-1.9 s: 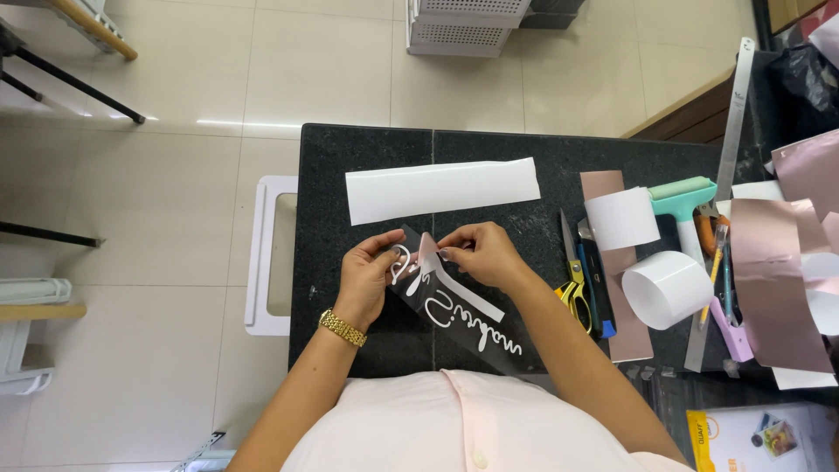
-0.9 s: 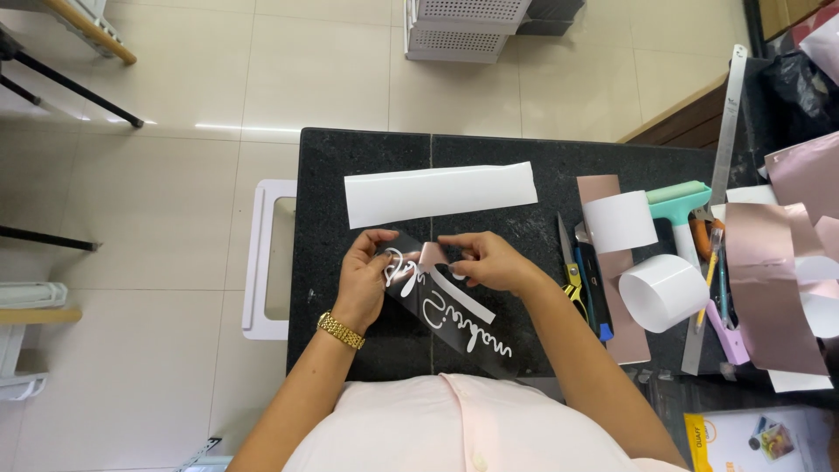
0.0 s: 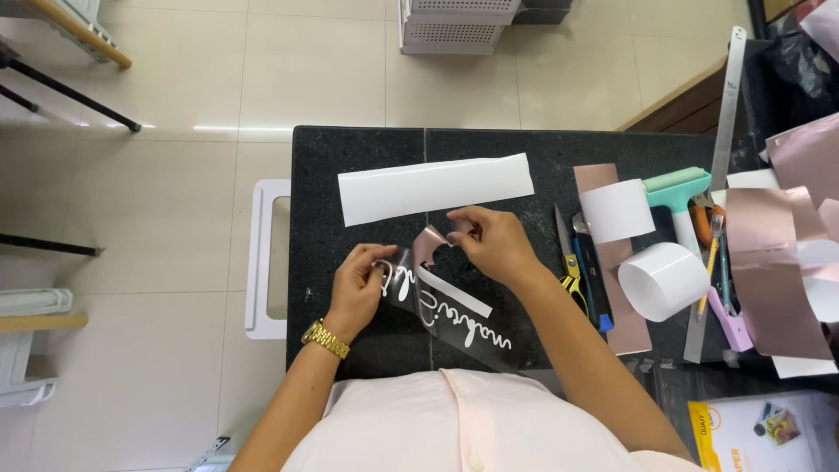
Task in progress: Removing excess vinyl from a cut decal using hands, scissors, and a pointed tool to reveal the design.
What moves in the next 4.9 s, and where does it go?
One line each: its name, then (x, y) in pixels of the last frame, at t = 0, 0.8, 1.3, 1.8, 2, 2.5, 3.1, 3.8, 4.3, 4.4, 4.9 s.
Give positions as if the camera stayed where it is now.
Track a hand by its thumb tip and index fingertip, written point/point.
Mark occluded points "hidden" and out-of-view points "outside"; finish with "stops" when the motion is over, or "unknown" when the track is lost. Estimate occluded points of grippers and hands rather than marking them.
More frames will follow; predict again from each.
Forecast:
clear decal strip with white script lettering: (443, 309) (420, 337) (426, 352) (436, 346) (430, 340) (434, 326) (423, 331) (424, 329) (419, 325) stops
rose-gold vinyl scrap: (430, 243) (395, 274) (389, 289) (402, 286) (387, 281) (414, 252) (419, 261) (438, 261) (434, 245) (429, 242) (424, 250)
gold-handled scissors: (570, 266) (570, 266) (570, 266) (570, 266) (570, 266) (579, 276) (537, 338) (507, 316) (515, 298) (532, 281) (549, 273)
left hand: (379, 270)/(395, 251) (375, 317)/(386, 309) (386, 337)/(386, 329) (398, 343)/(412, 302) (384, 334)/(398, 291) (398, 313)/(421, 264) (397, 318)/(424, 267) (405, 317)/(439, 268) (403, 313)/(438, 253) (399, 312)/(432, 249) (396, 319)/(429, 257)
right hand: (455, 238)/(450, 218) (410, 268)/(411, 257) (412, 272)/(405, 265) (433, 260)/(425, 229) (516, 270)/(512, 266) (566, 310)/(572, 287) (571, 370)/(561, 327) (542, 354)/(528, 315) (553, 336)/(540, 310) (562, 323)/(552, 301) (523, 282)/(516, 271)

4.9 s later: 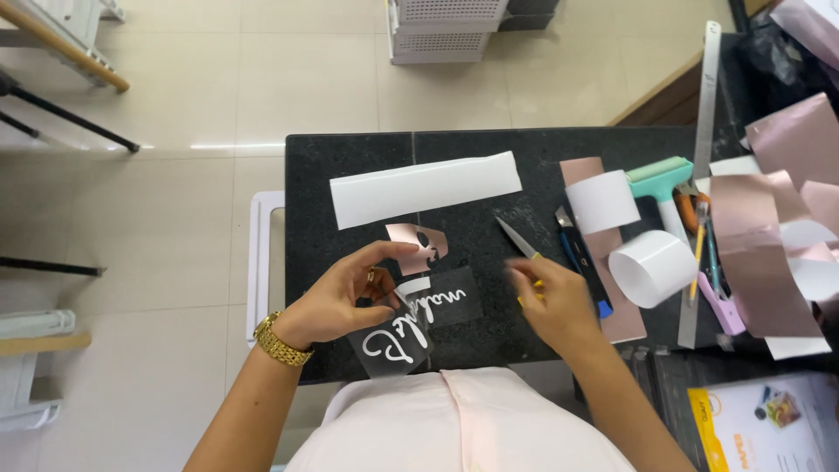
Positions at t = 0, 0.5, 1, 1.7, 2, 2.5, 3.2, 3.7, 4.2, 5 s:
clear decal strip with white script lettering: (414, 312) (410, 309) (389, 325) (383, 323) (399, 318) (384, 250) (374, 267) (370, 270) (364, 272) (377, 256)
rose-gold vinyl scrap: (416, 245) (496, 259) (553, 366) (555, 365) (548, 365) (558, 347) stops
yellow pointed weeding pen: (699, 249) (699, 249) (699, 249) (699, 249) (699, 249) (699, 249) (696, 248) (739, 294) (476, 300) (492, 300)
left hand: (389, 311)/(418, 249) (371, 324)/(400, 272) (324, 345)/(346, 296) (335, 314)/(343, 299) (406, 308)/(396, 281) (369, 245)/(354, 227) (359, 263)/(357, 251) (367, 284)/(361, 288) (417, 282)/(409, 258) (436, 276)/(427, 275)
right hand: (515, 274)/(508, 263) (503, 261)/(510, 247) (552, 359)/(568, 366) (581, 359)/(590, 357) (527, 351)/(529, 344) (562, 337)/(560, 333) (690, 276)/(696, 290) (699, 270)/(707, 271) (435, 278)/(438, 270) (452, 269)/(454, 272)

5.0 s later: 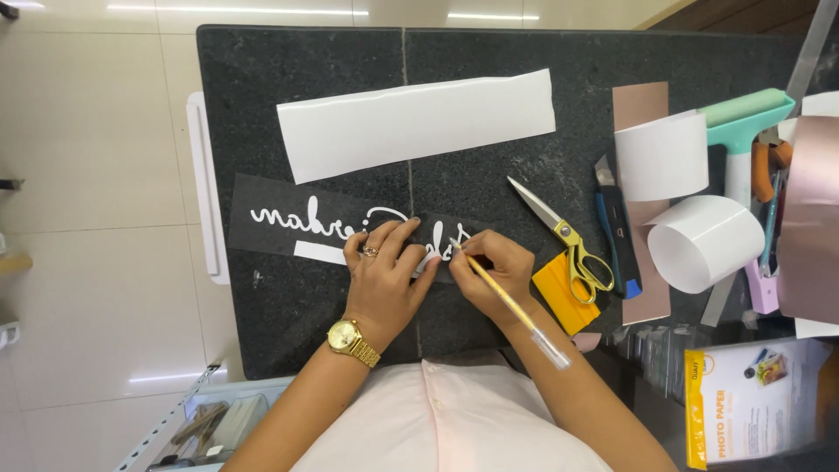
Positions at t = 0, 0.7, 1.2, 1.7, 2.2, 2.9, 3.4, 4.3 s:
clear decal strip with white script lettering: (357, 229) (361, 227) (363, 226) (364, 226) (365, 226) (364, 237) (345, 271) (364, 278)
yellow pointed weeding pen: (511, 304) (506, 304) (500, 313) (504, 308) (494, 312) (548, 240) (498, 260) (455, 161)
left hand: (436, 257)/(424, 257) (436, 257)/(424, 257) (435, 257)/(424, 256) (434, 259)/(423, 257) (433, 258)/(424, 256) (430, 265)/(417, 260) (410, 275)/(390, 270) (351, 234)/(364, 234)
right hand: (457, 249)/(460, 254) (446, 255)/(452, 262) (446, 256)/(451, 266) (446, 257)/(451, 265) (443, 259)/(449, 271) (492, 212)/(479, 208) (416, 253)/(450, 217) (406, 175)/(397, 154)

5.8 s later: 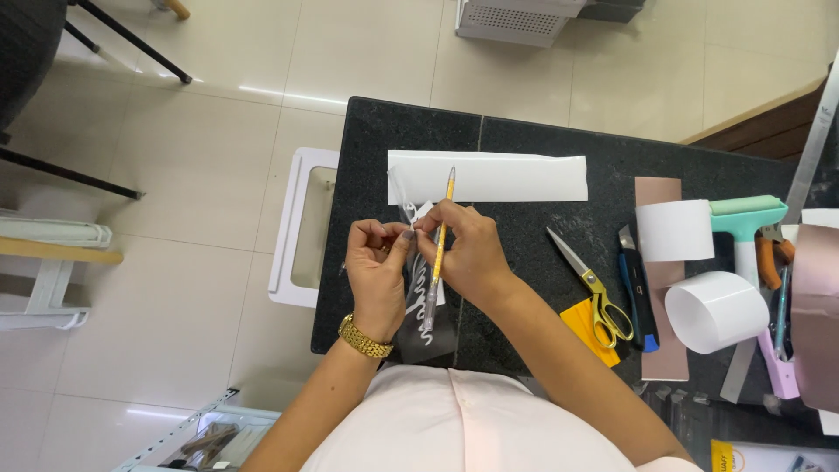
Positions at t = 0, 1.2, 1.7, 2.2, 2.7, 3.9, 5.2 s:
clear decal strip with white script lettering: (417, 269) (427, 268) (431, 269) (435, 274) (428, 273) (425, 252) (403, 282)
yellow pointed weeding pen: (439, 249) (443, 246) (445, 252) (458, 246) (519, 234) (602, 406) (501, 315)
left hand: (408, 231)/(385, 237) (412, 233)/(394, 233) (418, 240)/(405, 231) (414, 239)/(402, 238) (404, 239)/(393, 236) (394, 217)/(400, 204) (403, 294)/(410, 291)
right hand: (417, 235)/(428, 234) (424, 233)/(435, 232) (429, 241)/(438, 238) (441, 232)/(451, 233) (486, 223)/(504, 219) (576, 383)/(599, 391) (489, 313)/(497, 316)

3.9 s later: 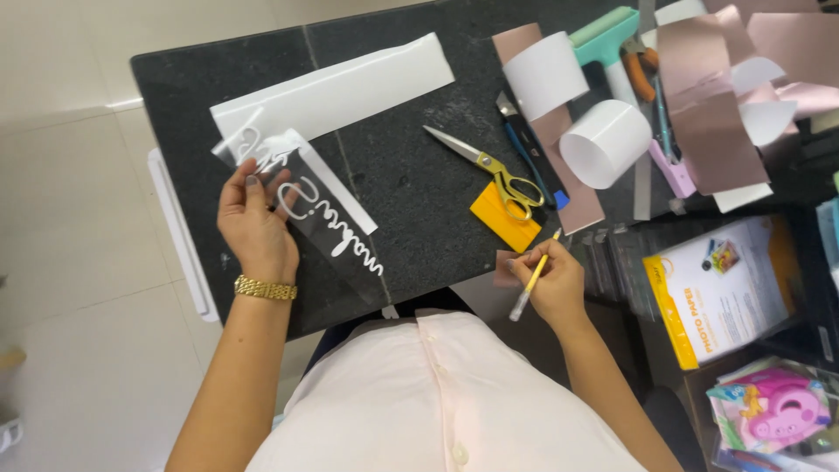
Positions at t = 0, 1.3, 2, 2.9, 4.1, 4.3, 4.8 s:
clear decal strip with white script lettering: (308, 203) (301, 244) (299, 247) (261, 241) (228, 253) (235, 247) (237, 238)
yellow pointed weeding pen: (536, 274) (421, 234) (421, 203) (387, 274) (427, 177) stops
left hand: (253, 180)/(253, 163) (305, 256)/(310, 250) (352, 254)/(339, 237) (291, 285)/(284, 289) (231, 318)/(211, 306) (246, 312)/(224, 298) (269, 295)/(246, 280)
right hand: (510, 265)/(532, 262) (404, 237)/(410, 236) (405, 203)/(410, 203) (348, 256)/(333, 255) (413, 177)/(387, 158) (304, 278)/(295, 280) (276, 289)/(276, 287)

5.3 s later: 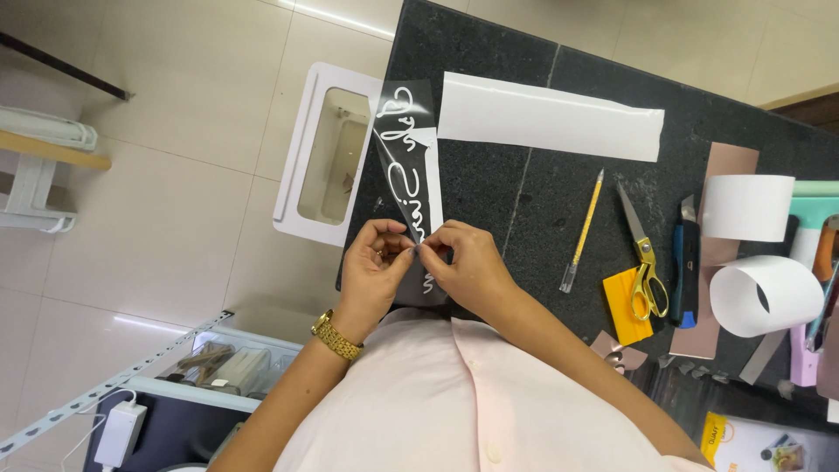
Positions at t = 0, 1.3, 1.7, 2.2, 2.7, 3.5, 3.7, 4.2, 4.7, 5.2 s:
clear decal strip with white script lettering: (409, 190) (433, 188) (432, 196) (446, 198) (447, 193) (440, 201) (430, 197) (434, 186) (433, 200) (434, 203)
left hand: (413, 252)/(404, 230) (444, 258)/(434, 241) (443, 262)/(432, 242) (438, 262)/(442, 248) (436, 260)/(436, 246) (424, 261)/(437, 240) (423, 256)/(434, 249) (426, 257)/(434, 261) (433, 265)/(448, 270) (430, 263)/(436, 261)
right hand: (423, 247)/(424, 252) (454, 254)/(456, 259) (465, 254)/(468, 260) (601, 314)/(601, 314) (606, 351)/(607, 349) (461, 260)/(462, 257) (454, 254)/(458, 252) (460, 253)/(461, 251) (466, 262)/(465, 261) (472, 255)/(470, 255)

